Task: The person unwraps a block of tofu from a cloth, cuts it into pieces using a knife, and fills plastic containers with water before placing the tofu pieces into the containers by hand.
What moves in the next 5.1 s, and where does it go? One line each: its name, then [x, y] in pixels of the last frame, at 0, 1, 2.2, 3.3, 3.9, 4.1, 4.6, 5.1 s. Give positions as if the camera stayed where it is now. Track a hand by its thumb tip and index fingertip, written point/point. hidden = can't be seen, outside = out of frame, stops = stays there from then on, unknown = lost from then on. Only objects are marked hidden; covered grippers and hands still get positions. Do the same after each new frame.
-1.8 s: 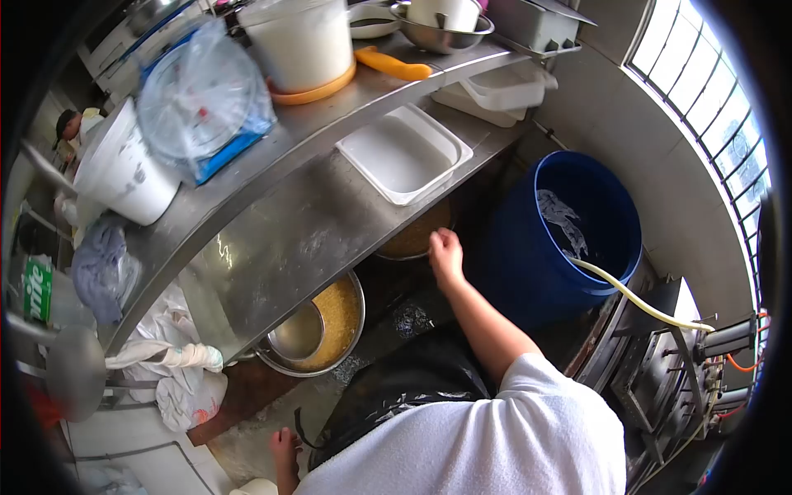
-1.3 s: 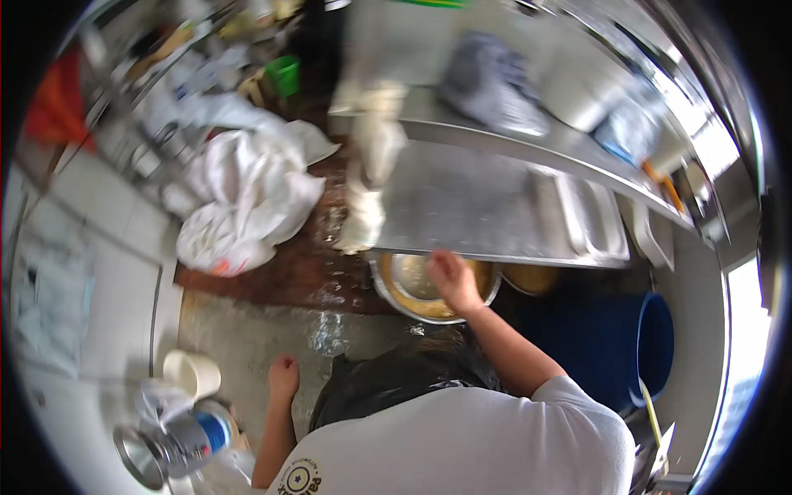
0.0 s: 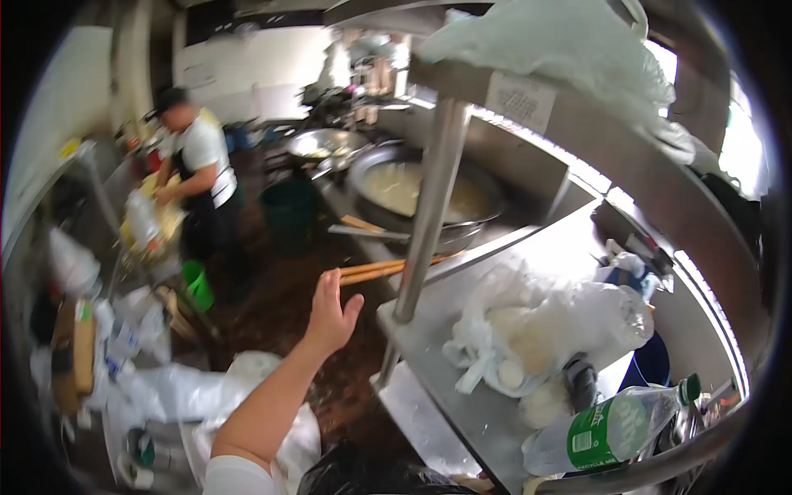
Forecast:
left hand: [360, 300]/[336, 269] [551, 3]/outside outside [658, 488]/[657, 484] [676, 460]/[680, 447] [676, 462]/[680, 447] [671, 470]/[681, 453] [676, 469]/[675, 461]
right hand: [440, 444]/[443, 432] [494, 468]/[518, 464] outside outside unknown

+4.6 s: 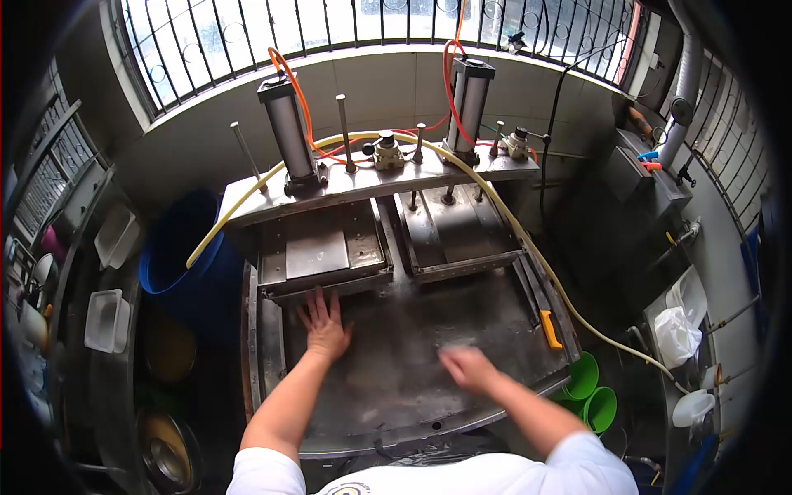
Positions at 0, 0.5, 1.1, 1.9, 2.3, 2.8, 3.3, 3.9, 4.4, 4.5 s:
metal mold tray of tofu: [327, 275] [333, 277] [353, 369] [334, 355] [347, 348] stops
white wrapping cloth: hidden hidden [355, 377] [345, 353] stops
left hand: [352, 325]/[331, 291] [357, 319]/[338, 308] [311, 431]/[283, 418] [278, 414]/[266, 397] [221, 456]/[221, 455] [193, 452]/[194, 449] [200, 413]/[202, 406] outside outside/[598, 492] [621, 473]/[615, 467]
right hand: [445, 362]/[443, 358] [513, 396]/[511, 389] [415, 392]/[427, 364] [327, 411]/[323, 377] [288, 396]/[280, 365] [209, 444]/[216, 441] outside outside outside outside

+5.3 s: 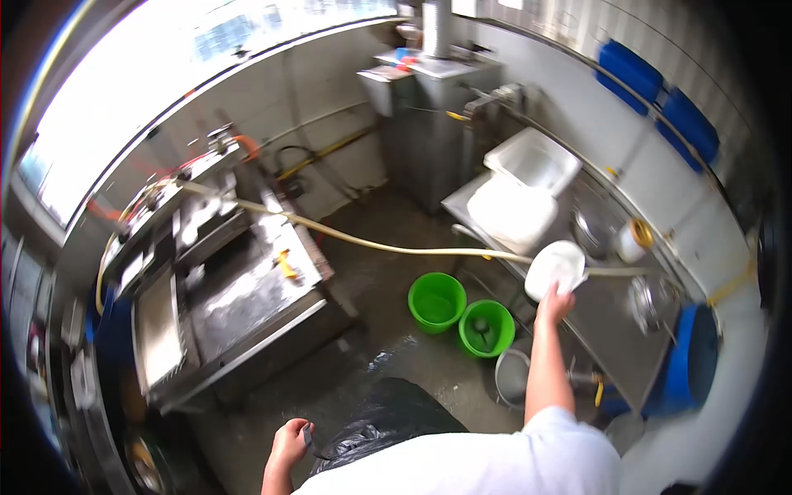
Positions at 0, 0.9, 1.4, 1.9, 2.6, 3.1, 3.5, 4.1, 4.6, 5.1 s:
cut-open white plastic jug: [554, 271] [211, 475] [157, 469] [134, 432] [110, 305] [130, 320] [95, 313] [78, 332] [93, 397] [132, 470]
left hand: [312, 424]/[307, 422] outside outside unknown
right hand: [555, 283]/[566, 288] [218, 477]/[216, 469] [157, 467]/[158, 459] [130, 429]/[132, 425] [107, 315]/[108, 309] [130, 325]/[131, 321] [84, 308]/[88, 307] [46, 331]/[50, 333] [60, 392]/[66, 397] [110, 459]/[118, 465]

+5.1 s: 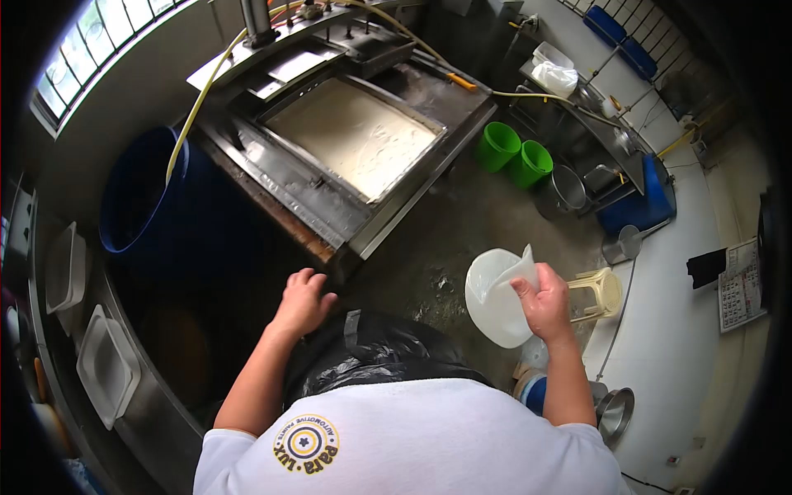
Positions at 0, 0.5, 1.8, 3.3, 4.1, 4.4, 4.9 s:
cut-open white plastic jug: [504, 295] [497, 178] [403, 67] [396, 64] stops
metal mold tray of tofu: [353, 136] [353, 136] [353, 136] [362, 138] [371, 120] stops
white wrapping cloth: [355, 139] [355, 139] [355, 139] [363, 158] [375, 134] [365, 145] [344, 172]
left hand: [332, 298]/[323, 278] [405, 159]/[400, 136] [401, 156]/[379, 154] [359, 182]/[354, 194] [395, 149]/[391, 162] [371, 159]/[376, 159] [316, 206]/[327, 208]
right hand: [514, 278]/[526, 275] [484, 149]/[478, 118] [432, 74]/[433, 53] [331, 106]/[334, 101] [419, 155]/[402, 158] [418, 157]/[407, 159] [425, 177]/[411, 177]

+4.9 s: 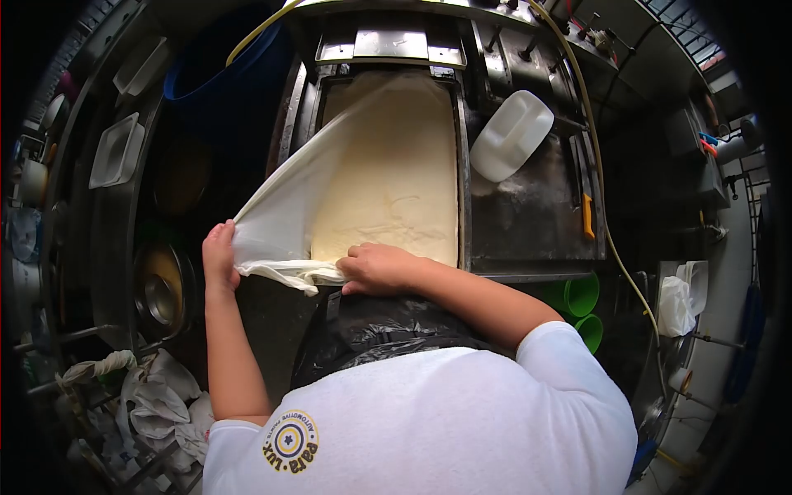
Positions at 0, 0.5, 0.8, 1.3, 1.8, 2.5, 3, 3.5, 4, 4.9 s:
metal mold tray of tofu: [389, 173] [389, 173] [389, 173] [389, 173] [386, 201] stops
white wrapping cloth: [303, 204] [377, 187] [391, 184] [387, 184] [385, 199] [381, 172] [385, 190] [387, 193] [382, 190] [386, 198]
left hand: [233, 220]/[240, 230] [322, 225]/[307, 208] [351, 283]/[352, 276] [290, 214]/[282, 207] [310, 218]/[301, 225] [291, 82]/[295, 86] [333, 104]/[334, 92] [344, 92]/[346, 92] [316, 119]/[317, 127] [305, 198]/[304, 213]
right hand: [349, 291]/[349, 273] [402, 288]/[408, 276] [472, 297]/[477, 292] [494, 240]/[502, 237] [459, 227]/[466, 224] [469, 73]/[472, 77] [450, 96]/[452, 94] [438, 90]/[441, 95] [460, 127]/[464, 131] [476, 213]/[470, 221]

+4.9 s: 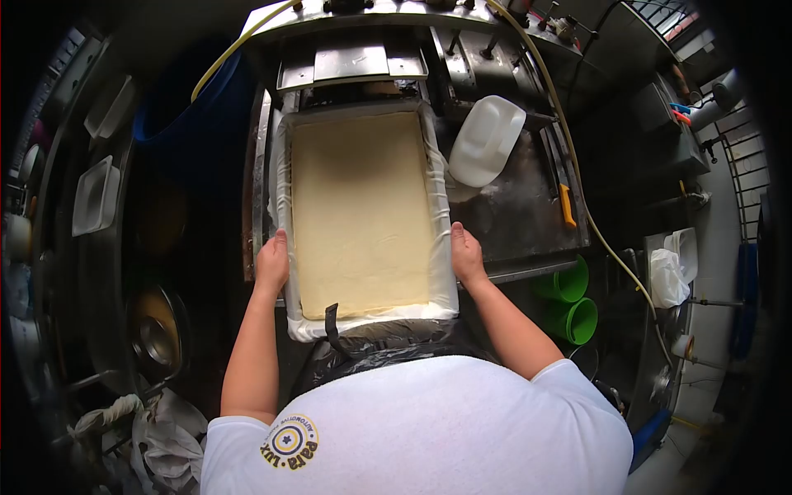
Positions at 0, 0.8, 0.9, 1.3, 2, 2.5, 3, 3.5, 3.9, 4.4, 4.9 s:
metal mold tray of tofu: [363, 217] [360, 225] [356, 225] [357, 217] [366, 214] [366, 216] [367, 218] [370, 195] [378, 191] [403, 160] [403, 160]
white wrapping cloth: [363, 220] [351, 249] [347, 248] [353, 233] [354, 237] [354, 243] [365, 219] [361, 200] [352, 210] [255, 300] [207, 191]
left hand: [284, 230]/[285, 243] [345, 335]/[330, 315] [345, 338]/[330, 318] [344, 344]/[335, 330] [344, 342]/[336, 326] [341, 341]/[330, 326] [299, 196]/[271, 178] [293, 207]/[282, 204] [306, 329]/[317, 299] [212, 351]/[220, 353] [147, 321]/[151, 323]
right hand: [453, 223]/[449, 231] [415, 332]/[403, 317] [418, 330]/[405, 317] [432, 303]/[440, 299] [456, 277]/[465, 282] [474, 258]/[478, 256] [408, 117]/[428, 97] [420, 137]/[422, 131] [439, 246]/[425, 249] [300, 219]/[304, 204] [141, 244]/[145, 228]

